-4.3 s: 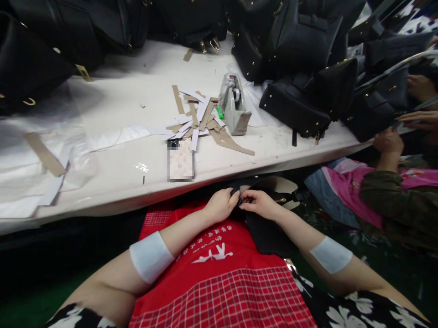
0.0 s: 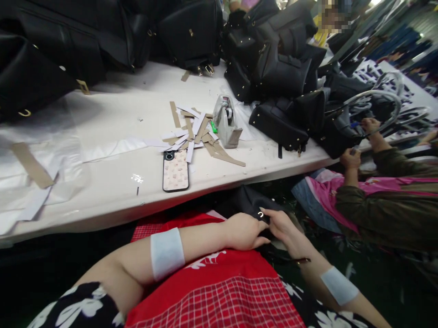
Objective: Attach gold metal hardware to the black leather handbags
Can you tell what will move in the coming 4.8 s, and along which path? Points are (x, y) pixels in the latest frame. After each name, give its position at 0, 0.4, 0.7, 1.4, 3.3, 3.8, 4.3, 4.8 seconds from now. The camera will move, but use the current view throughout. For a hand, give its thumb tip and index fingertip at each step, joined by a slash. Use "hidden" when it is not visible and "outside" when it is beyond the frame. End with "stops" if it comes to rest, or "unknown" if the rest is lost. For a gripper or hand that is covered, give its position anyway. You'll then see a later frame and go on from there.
black leather handbag with gold hardware: (259, 210) (284, 216) (282, 224) (278, 222) outside (374, 48) hidden hidden
left hand: (268, 243)/(265, 233) (249, 195)/(253, 199) (256, 205)/(258, 207) (265, 207)/(266, 204) unknown
right hand: (260, 209)/(259, 208) (310, 220)/(303, 217) (294, 220)/(291, 218) (286, 223)/(287, 234) outside (306, 84)/(302, 89) unknown

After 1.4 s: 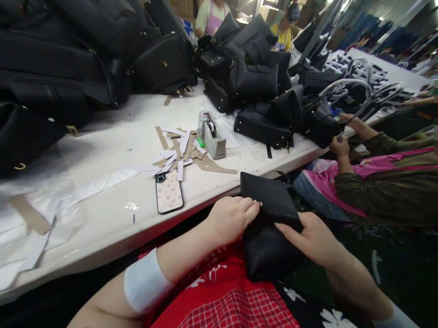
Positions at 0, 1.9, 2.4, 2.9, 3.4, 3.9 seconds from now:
black leather handbag with gold hardware: (269, 225) (402, 61) (319, 51) hidden hidden hidden
black leather handbag with gold hardware: (27, 137) (27, 137) (27, 137) (27, 137) (27, 137) outside
right hand: (277, 224)/(282, 234) outside (271, 91)/(270, 95) unknown

